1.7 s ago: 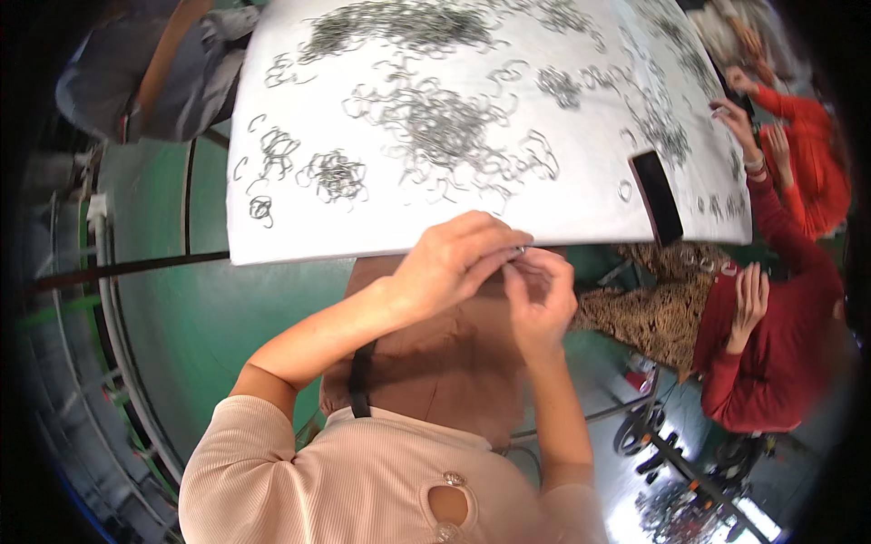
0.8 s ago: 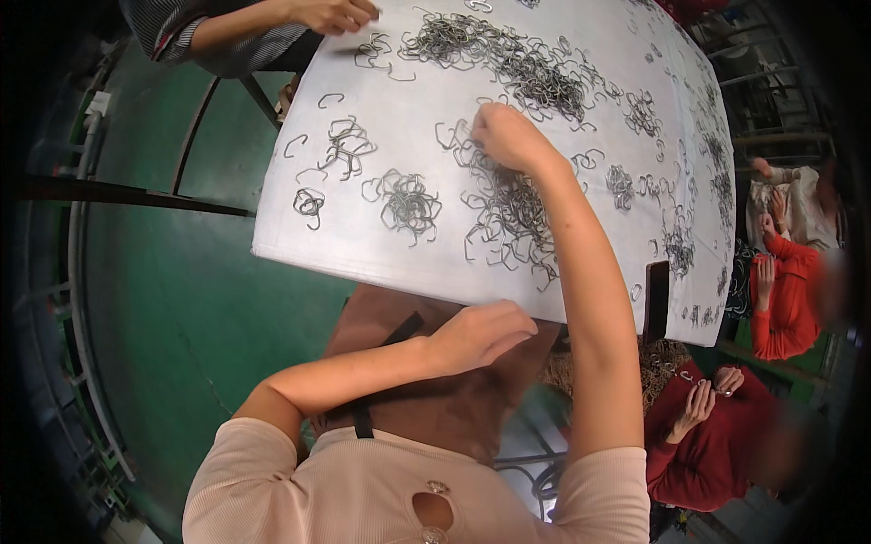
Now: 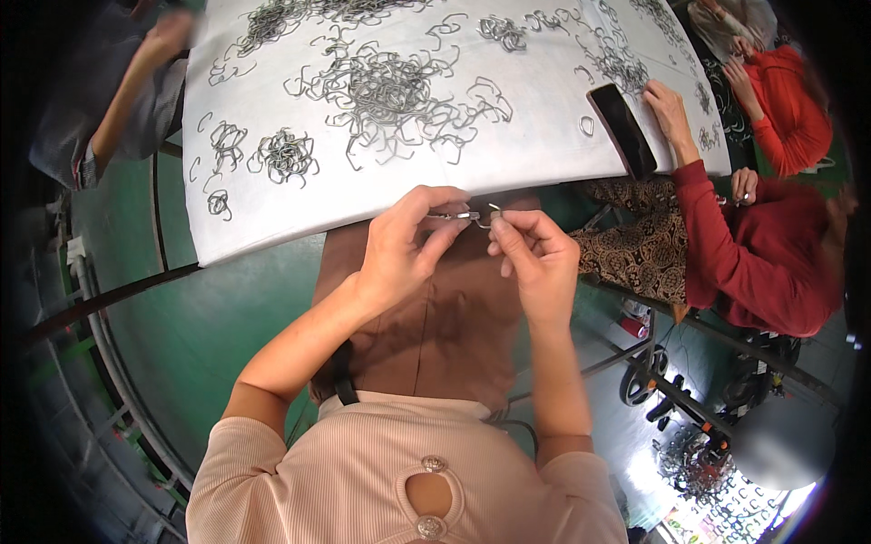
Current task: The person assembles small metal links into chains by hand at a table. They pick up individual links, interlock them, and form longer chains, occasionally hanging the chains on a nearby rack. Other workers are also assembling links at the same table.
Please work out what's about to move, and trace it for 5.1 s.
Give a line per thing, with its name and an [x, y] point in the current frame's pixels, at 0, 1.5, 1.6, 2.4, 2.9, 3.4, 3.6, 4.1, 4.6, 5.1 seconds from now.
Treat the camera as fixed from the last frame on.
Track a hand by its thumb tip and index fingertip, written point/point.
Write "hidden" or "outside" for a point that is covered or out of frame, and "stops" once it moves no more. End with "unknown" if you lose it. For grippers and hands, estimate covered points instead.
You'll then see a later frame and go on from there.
long metal link chain: [460, 216] [477, 217] [473, 222] [448, 220] [455, 214] [451, 211] [458, 217] [459, 218] [451, 212] [450, 202]
thin wire hook: [489, 216] [481, 228] [477, 233] [458, 219] hidden hidden hidden hidden hidden hidden
flat silver C-shaped link: hidden [476, 30] [475, 42] [410, 142] [465, 191] [461, 210] hidden hidden hidden hidden
left hand: [453, 225]/[460, 196] [478, 18]/[473, 19] [467, 28]/[464, 33] [395, 140]/[406, 123] [455, 199]/[455, 188] [447, 219]/[447, 209] [448, 226]/[450, 212] [448, 226]/[449, 215] [450, 221]/[449, 209] [441, 209]/[440, 197]
right hand: [495, 222]/[493, 218] [481, 238]/[484, 235] [477, 239]/[480, 236] [460, 229]/[462, 226] [468, 220]/[470, 218] [491, 210]/[489, 198] [440, 103]/[436, 96] [349, 53]/[354, 53] [386, 49]/[394, 38] [494, 106]/[512, 94]

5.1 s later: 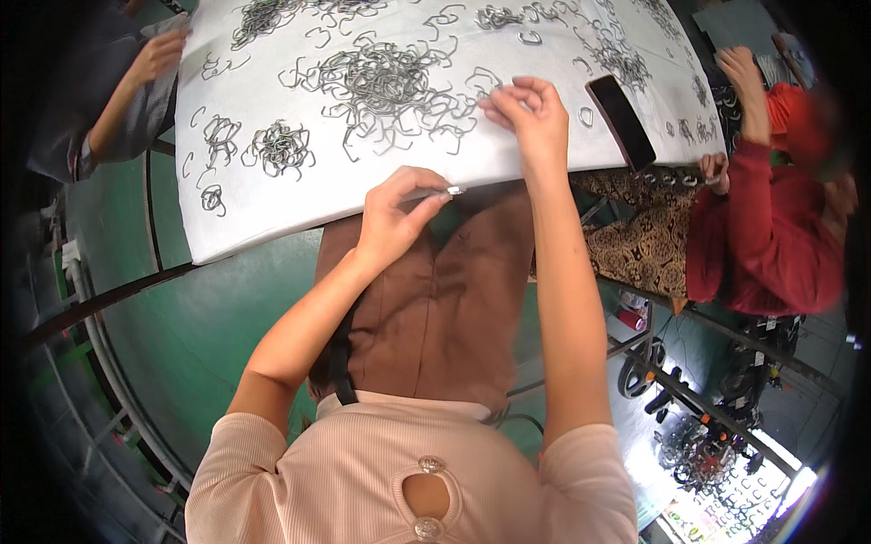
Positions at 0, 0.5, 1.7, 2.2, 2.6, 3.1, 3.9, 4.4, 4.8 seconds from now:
long metal link chain: [450, 192] [448, 199] [495, 194] [467, 190] [450, 198] [454, 210] [477, 200] [514, 186] [518, 187]
thin wire hook: [487, 95] [482, 201] [500, 203] hidden hidden hidden hidden hidden hidden
flat silver C-shaped link: hidden hidden [460, 76] [469, 169] [458, 197] hidden hidden hidden hidden
thin wire hook: hidden hidden hidden hidden hidden [330, 43] [501, 189] [540, 199] [533, 194]
left hand: [441, 199]/[440, 187] [450, 206]/[449, 193] [452, 73]/[451, 68] [458, 177]/[459, 169] [445, 208]/[440, 195] [444, 222]/[442, 205] [468, 213]/[468, 197] [475, 25]/[471, 13] [481, 7]/outside
right hand: [495, 94]/[512, 83] [485, 213]/[509, 199] [497, 211]/[517, 205] [467, 201]/[488, 193] [497, 183]/[511, 170] [340, 42]/[346, 40] [500, 206]/[518, 199] [534, 211]/[558, 219] [529, 209]/[551, 212]

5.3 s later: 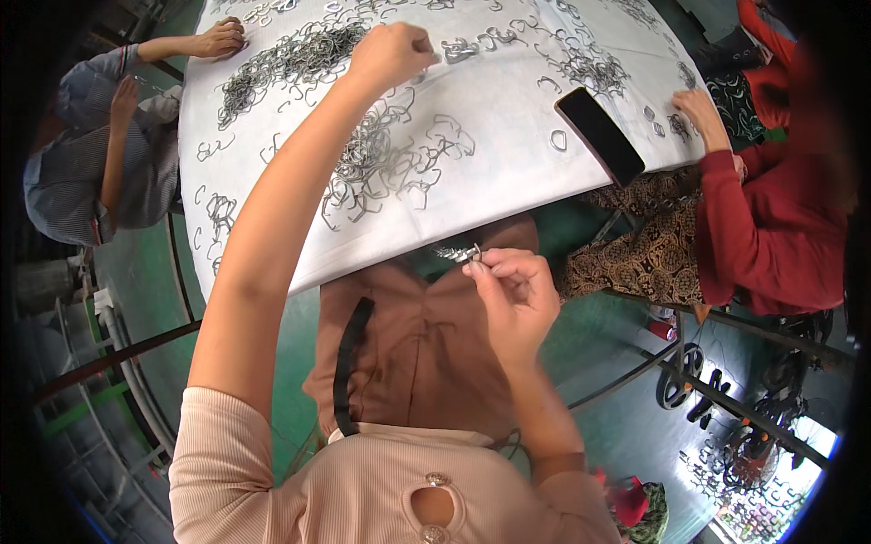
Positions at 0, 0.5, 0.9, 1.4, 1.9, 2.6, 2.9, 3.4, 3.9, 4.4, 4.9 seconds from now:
long metal link chain: [459, 254] [446, 253] [446, 250] [436, 269] [430, 268] [435, 264] [440, 268] [453, 261] [449, 252] [425, 259] [414, 252]
thin wire hook: [475, 252] [458, 245] hidden hidden hidden hidden hidden hidden hidden hidden hidden
flat silver C-shaped link: [435, 57] [453, 214] [445, 229] hidden hidden hidden hidden hidden hidden hidden hidden
thin wire hook: hidden hidden hidden hidden [343, 107] [454, 257] [455, 257] [473, 278] [463, 263] [436, 252] hidden
flat silver C-shaped link: hidden hidden hidden hidden hidden hidden hidden [416, 69] [374, 99] [415, 206] [417, 250]
left hand: [426, 66]/[422, 61] [446, 218]/[440, 212] [435, 240]/[431, 231] [431, 278]/[430, 267] [427, 275]/[423, 266] [429, 272]/[426, 263] [434, 275]/[434, 265] [407, 74]/[413, 65] [366, 98]/[364, 99] [403, 217]/[397, 189] [404, 260]/[404, 245]
right hand: [479, 269]/[496, 271] [462, 260]/[475, 260] [443, 261]/[456, 255] [409, 143]/[408, 137] [350, 98]/[351, 92] [457, 267]/[461, 262] [455, 271]/[458, 266] [471, 285]/[477, 280] [462, 270]/[469, 266] [436, 265]/[443, 259] [439, 255]/[446, 247]

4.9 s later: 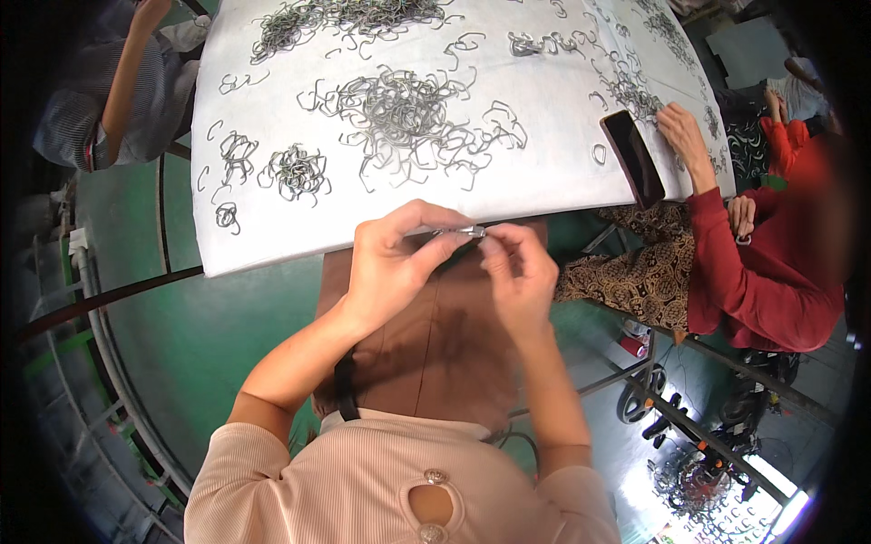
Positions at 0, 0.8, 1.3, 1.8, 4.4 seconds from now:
long metal link chain: [463, 233] [461, 252] [455, 252] [455, 247] [685, 457]
left hand: [457, 238]/[460, 224] [446, 261]/[451, 248] [439, 261]/[442, 252] [439, 254]/[446, 242] [481, 196]/[491, 195]
right hand: [483, 239]/[489, 233] [531, 121]/[530, 112] [526, 135]/[529, 132] [528, 141]/[531, 138] unknown

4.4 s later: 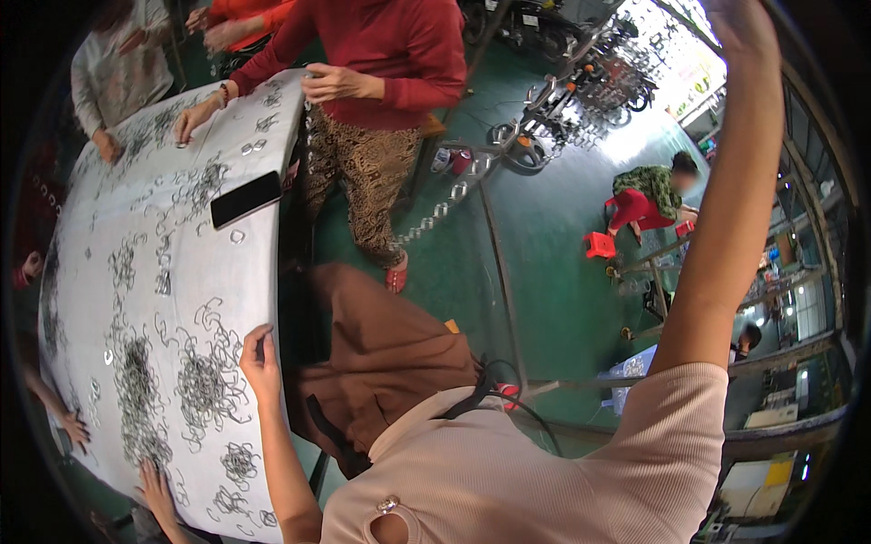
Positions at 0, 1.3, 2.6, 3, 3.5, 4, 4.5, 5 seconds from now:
long metal link chain: [483, 163] [625, 108] hidden hidden hidden hidden hidden hidden
short metal link chain: hidden hidden [545, 180] [546, 185] [527, 196] [362, 204] [257, 263] [226, 300]
left hand: [266, 337]/[267, 328] [255, 350]/[256, 342] [253, 353]/[259, 343] [260, 348]/[266, 340] [272, 347]/[270, 333] [205, 297]/[201, 290] [163, 303]/[150, 296] [150, 360]/[143, 361]

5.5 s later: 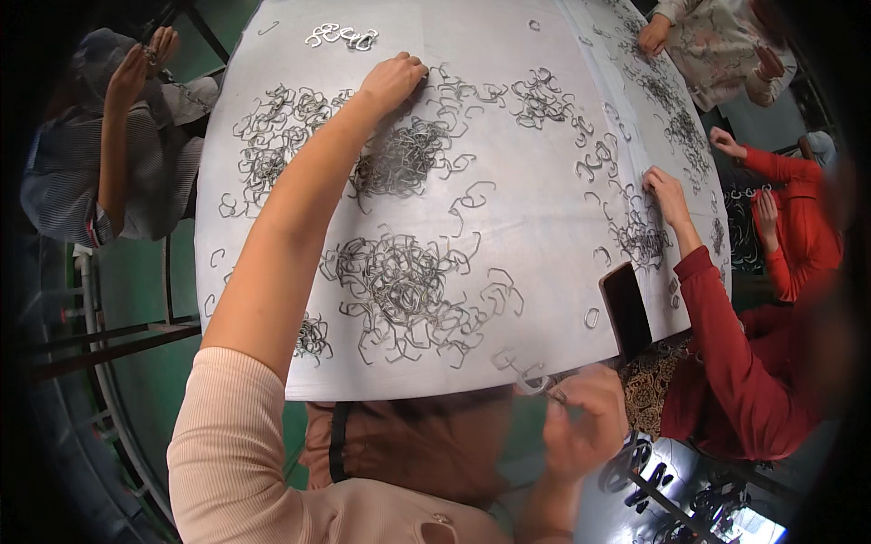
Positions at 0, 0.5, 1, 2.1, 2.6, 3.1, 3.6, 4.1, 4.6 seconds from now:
short metal link chain: [524, 374] [484, 317] [390, 275] [245, 260] [273, 264] [312, 263] [428, 234] [463, 164] [350, 193]
flat silver C-shaped link: [425, 73] [421, 165] [361, 255] [216, 252] [246, 252] [291, 269] hidden hidden hidden
thin wire hook: hidden hidden hidden hidden hidden [309, 271] [482, 212] [513, 160] hidden
flat silver C-shaped link: hidden hidden hidden hidden hidden hidden hidden [375, 38] [337, 116]
left hand: [410, 77]/[423, 71] [421, 168]/[427, 156] [367, 260]/[375, 231] [235, 261]/[230, 235] [263, 257]/[266, 236] [306, 276]/[308, 256] [344, 74]/[347, 67] [365, 49]/[365, 49] [323, 125]/[326, 114]
right hand: [548, 397]/[562, 392] [496, 330]/[506, 330] [392, 287]/[400, 291] [350, 152]/[360, 147] [348, 157]/[358, 149] [315, 274]/[336, 247] [478, 242]/[535, 229] [510, 183]/[560, 165] [364, 189]/[390, 169]

